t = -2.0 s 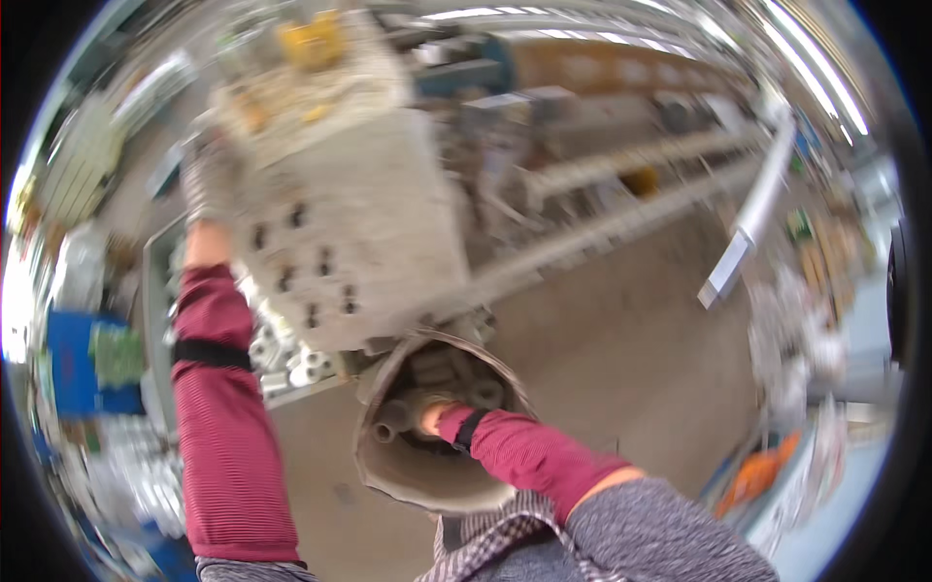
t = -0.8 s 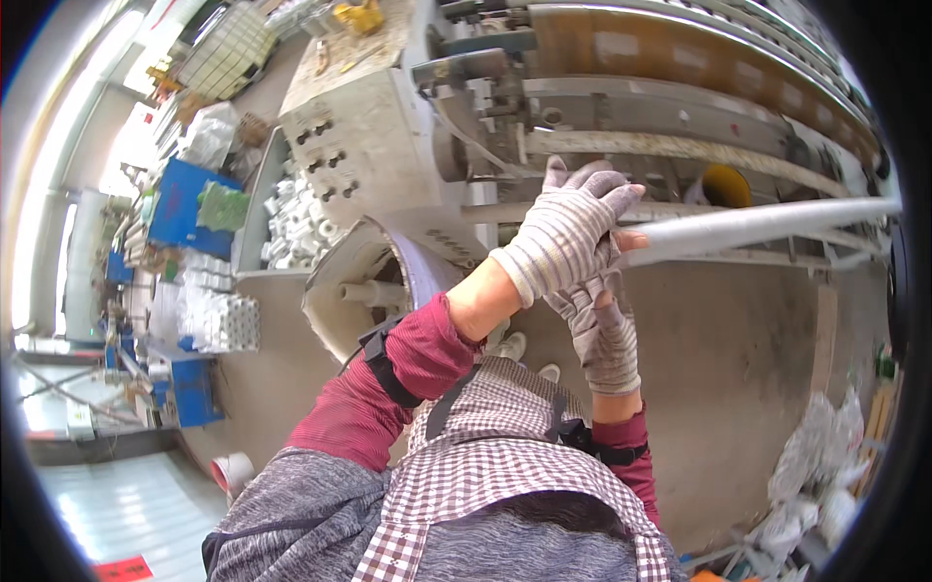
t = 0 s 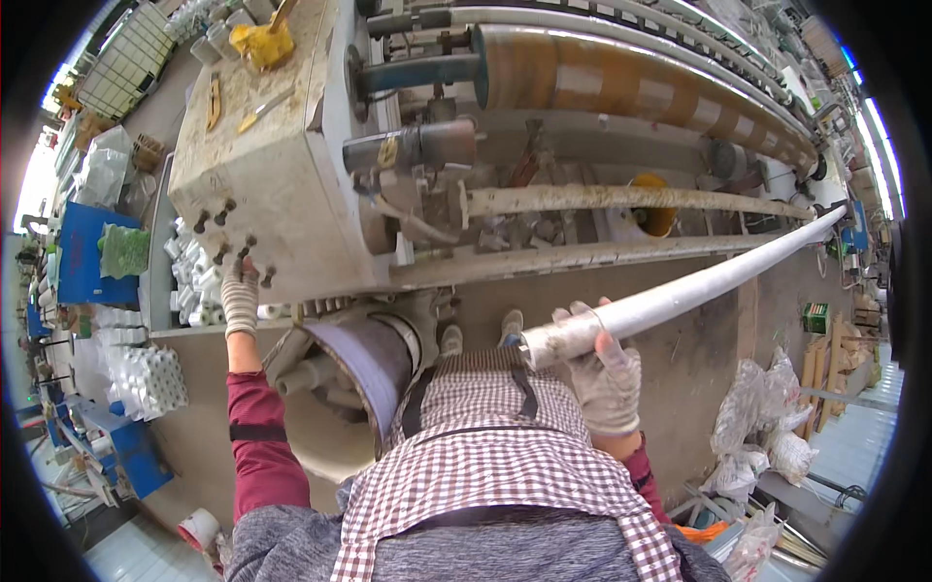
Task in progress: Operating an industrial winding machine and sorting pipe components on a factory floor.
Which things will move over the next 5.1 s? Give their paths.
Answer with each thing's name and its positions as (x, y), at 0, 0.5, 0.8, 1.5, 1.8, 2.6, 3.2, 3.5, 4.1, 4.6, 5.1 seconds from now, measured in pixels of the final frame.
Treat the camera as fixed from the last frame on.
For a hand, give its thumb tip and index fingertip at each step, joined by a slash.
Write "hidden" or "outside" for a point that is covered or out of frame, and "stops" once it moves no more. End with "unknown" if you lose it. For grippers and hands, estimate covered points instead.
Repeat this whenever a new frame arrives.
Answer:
long winding shaft with white cores: (702, 285) (668, 157) (668, 160) (631, 145) stops
short cardboard spacer tube: (553, 343) (496, 160) (519, 157) (476, 75) (476, 75) (476, 75) (476, 75) (476, 75) (476, 75) hidden hidden
yellow glue cup: (262, 45) (262, 45) (262, 45) (259, 51) (300, 10) (600, 146) (598, 156) (667, 169) (749, 183) (775, 192) (807, 194)
wooden glue brush: (281, 15) (281, 15) (281, 15) (281, 15) outside (648, 144) (687, 101) (737, 119) (795, 152) (809, 163) (829, 173)
left hand: (248, 263)/(251, 261) (235, 265)/(236, 267) (247, 264)/(241, 268) (248, 54)/(255, 65) (262, 41)/(276, 56) (594, 170)/(587, 175) (586, 174)/(584, 187) (659, 182)/(652, 197) (747, 193)/(742, 204) (776, 199)/(770, 211) (809, 199)/(804, 208)
right hand: (611, 342)/(605, 304) (553, 141)/(538, 134) (565, 150)/(543, 143) (549, 283)/(543, 266) (592, 209)/(588, 183) (656, 137)/(654, 140) (697, 110)/(699, 105) (740, 124)/(743, 118) (796, 160)/(799, 156) (809, 168)/(810, 166) (827, 177)/(827, 176)

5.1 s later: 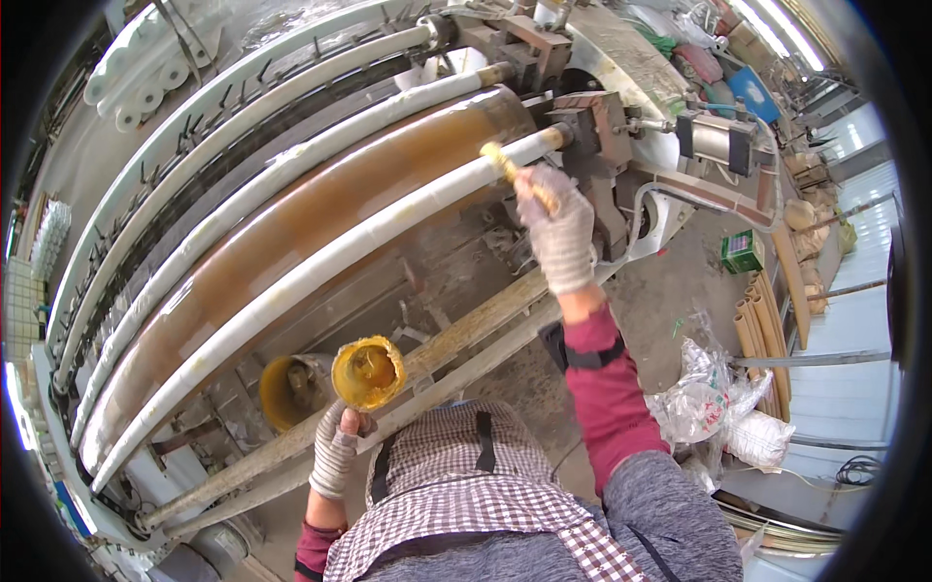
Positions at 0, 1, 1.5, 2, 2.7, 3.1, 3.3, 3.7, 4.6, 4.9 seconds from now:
yellow glue cup: (368, 372) (656, 58) stops
wooden glue brush: (514, 175) (679, 50) (688, 66) stops
left hand: (351, 407)/(365, 419) (649, 50)/(651, 66) (478, 310)/(465, 307) (414, 295)/(416, 291) (322, 165)/(331, 171) (269, 364)/(261, 355) (267, 393)/(270, 388) (156, 309)/(163, 295) (145, 464)/(150, 461) (105, 406)/(107, 398)
right hand: (519, 188)/(523, 178) (692, 52)/(684, 54) (661, 259)/(652, 257) (536, 220)/(526, 217) (484, 179)/(478, 177) (333, 304)/(334, 301) (341, 354)/(344, 358) (288, 204)/(281, 208) (164, 425)/(170, 427) (146, 332)/(147, 325)

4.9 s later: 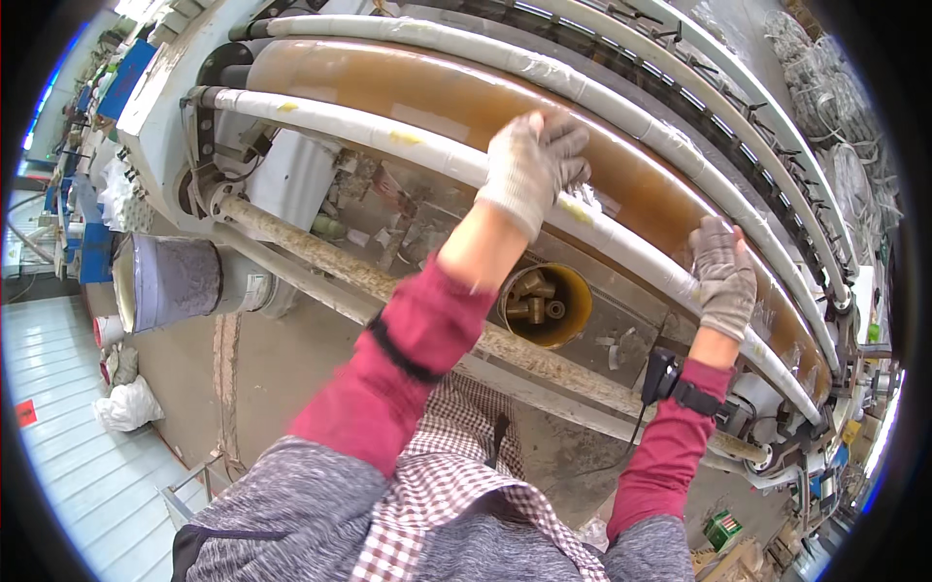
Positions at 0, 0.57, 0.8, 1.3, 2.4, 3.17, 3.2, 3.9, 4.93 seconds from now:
left hand: (541, 111)/(557, 114) (327, 153)/(333, 150) (299, 194)/(300, 196) (274, 187)/(279, 193) (442, 39)/(467, 11) (689, 274)/(709, 247) (690, 269)/(709, 242) (811, 406)/(829, 395) (787, 356)/(799, 340)
right hand: (743, 244)/(732, 227) (445, 204)/(448, 201) (379, 267)/(387, 264) (427, 213)/(435, 206) (540, 157)/(544, 163) (785, 372)/(787, 369) (796, 378)/(798, 374) (818, 402)/(815, 401) (774, 474)/(778, 472)

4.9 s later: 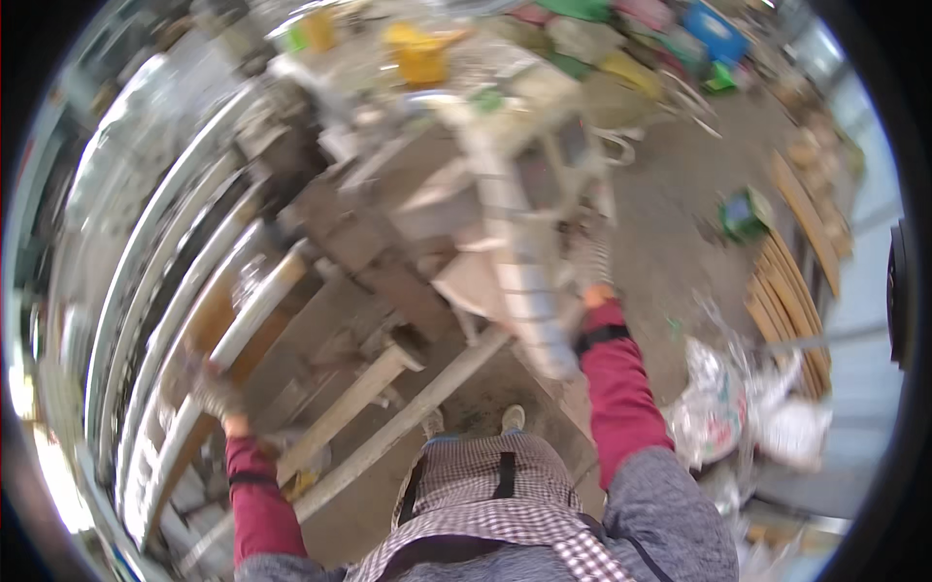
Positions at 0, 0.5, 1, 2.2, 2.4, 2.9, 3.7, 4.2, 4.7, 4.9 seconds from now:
thin metal knife: hidden hidden hidden hidden (503, 88) (411, 154) (273, 292) (273, 291) (273, 291) (287, 293)
left hand: (211, 360)/(193, 345) (215, 351)/(199, 332) (275, 274)/(245, 252) (406, 462)/(389, 446) (407, 509)/(397, 502) (416, 462)/(410, 452) (309, 331)/(329, 320) unknown
right hand: (571, 231)/(580, 211) (608, 261)/(613, 244) (616, 257)/(621, 241) (618, 191)/(622, 175) (573, 136)/(575, 132) (570, 120)/(577, 116) (312, 323)/(303, 295) (313, 323)/(304, 298) (326, 328)/(305, 296) (338, 328)/(323, 300)

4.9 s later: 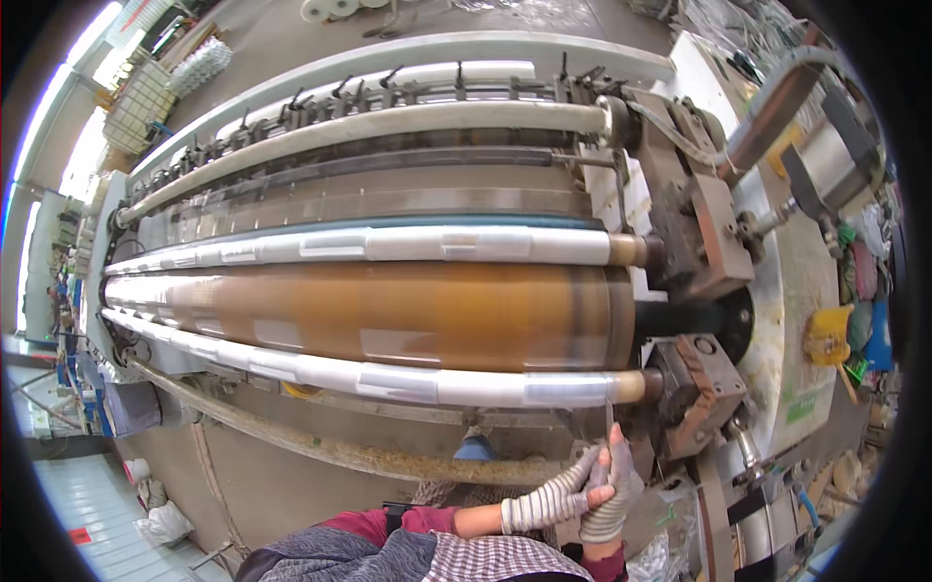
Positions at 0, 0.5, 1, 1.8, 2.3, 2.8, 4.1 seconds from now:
thin metal knife: (610, 418) hidden hidden hidden hidden hidden (438, 533)
left hand: (612, 494)/(606, 446) (572, 525)/(578, 492) (534, 555)/(531, 530) outside outside outside/(368, 571) (350, 527)/(368, 494)
right hand: (601, 461)/(615, 432) (614, 490)/(623, 469) (810, 410)/(816, 398) (469, 559)/(472, 554) (406, 576)/(411, 566) (762, 480)/(762, 470) (459, 539)/(472, 523)

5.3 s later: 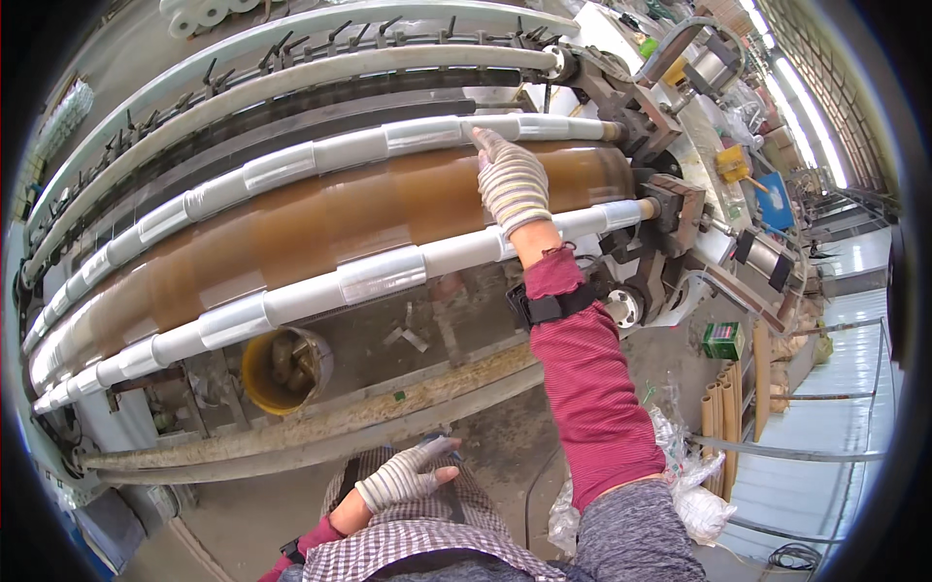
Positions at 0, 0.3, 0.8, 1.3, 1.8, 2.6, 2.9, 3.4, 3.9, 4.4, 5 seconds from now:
thin metal knife: (470, 135) (470, 134) (455, 278) (296, 334) (204, 225) (204, 205) (225, 194) (313, 300) (624, 356) hidden hidden
left hand: (456, 473)/(456, 441) (460, 467)/(457, 436) (450, 467)/(443, 416) (372, 517)/(404, 469) (261, 438)/(312, 376) (234, 394)/(276, 363) (250, 385)/(292, 357) (394, 523)/(418, 479) (466, 495)/(467, 471) (458, 476)/(449, 449) (564, 489)/(538, 474)
right hand: (484, 150)/(483, 140) (488, 144)/(477, 129) (473, 314)/(472, 267) (319, 373)/(307, 338) (214, 244)/(208, 212) (215, 225)/(207, 198) (238, 220)/(232, 193) (324, 343)/(333, 307) (624, 373)/(623, 365) (721, 350)/(725, 344) (703, 241)/(703, 230)

